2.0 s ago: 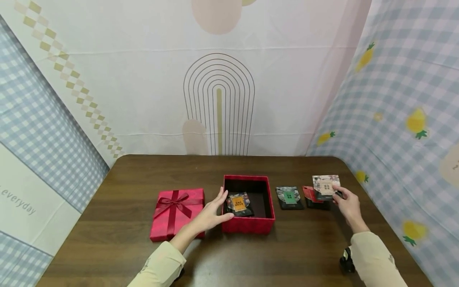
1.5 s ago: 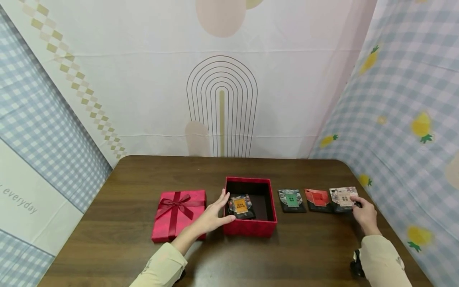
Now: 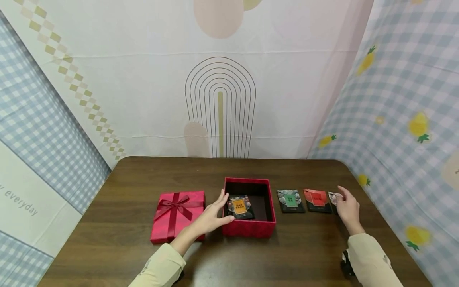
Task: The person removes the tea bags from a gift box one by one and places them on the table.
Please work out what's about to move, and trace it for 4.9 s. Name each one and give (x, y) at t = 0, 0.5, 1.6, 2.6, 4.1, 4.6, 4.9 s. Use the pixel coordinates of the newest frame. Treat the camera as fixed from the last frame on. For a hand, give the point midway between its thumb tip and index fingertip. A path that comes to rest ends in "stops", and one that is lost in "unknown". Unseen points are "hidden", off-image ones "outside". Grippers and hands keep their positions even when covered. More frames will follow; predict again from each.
orange-label tea bag: (240, 207) (240, 207) (240, 207) (239, 207) (235, 201) (241, 197) (257, 190)
right hand: (341, 190) (303, 180) (253, 192) (245, 207) (240, 201) (250, 196) (268, 190)

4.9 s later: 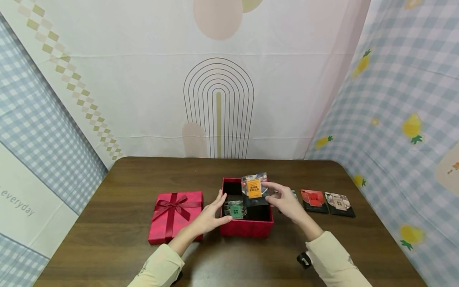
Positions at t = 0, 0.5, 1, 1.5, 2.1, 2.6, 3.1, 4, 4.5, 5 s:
orange-label tea bag: (255, 190) (288, 199) (298, 223) (294, 231) stops
right hand: (265, 190) (299, 199) (309, 224) (306, 234) (306, 233) (299, 213) (274, 197) (244, 200) (243, 210) (241, 208)

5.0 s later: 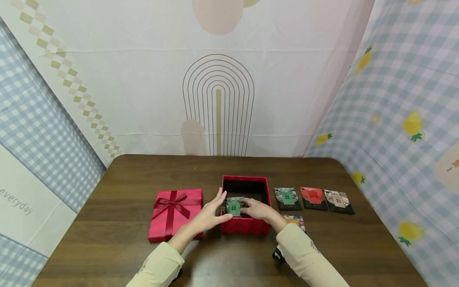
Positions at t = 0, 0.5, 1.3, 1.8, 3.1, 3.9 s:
green-label tea bag: (234, 207) (232, 204) (236, 196) (252, 188) (319, 219) (323, 230)
right hand: (241, 206) (237, 206) (243, 199) (260, 191) (329, 224) (334, 234)

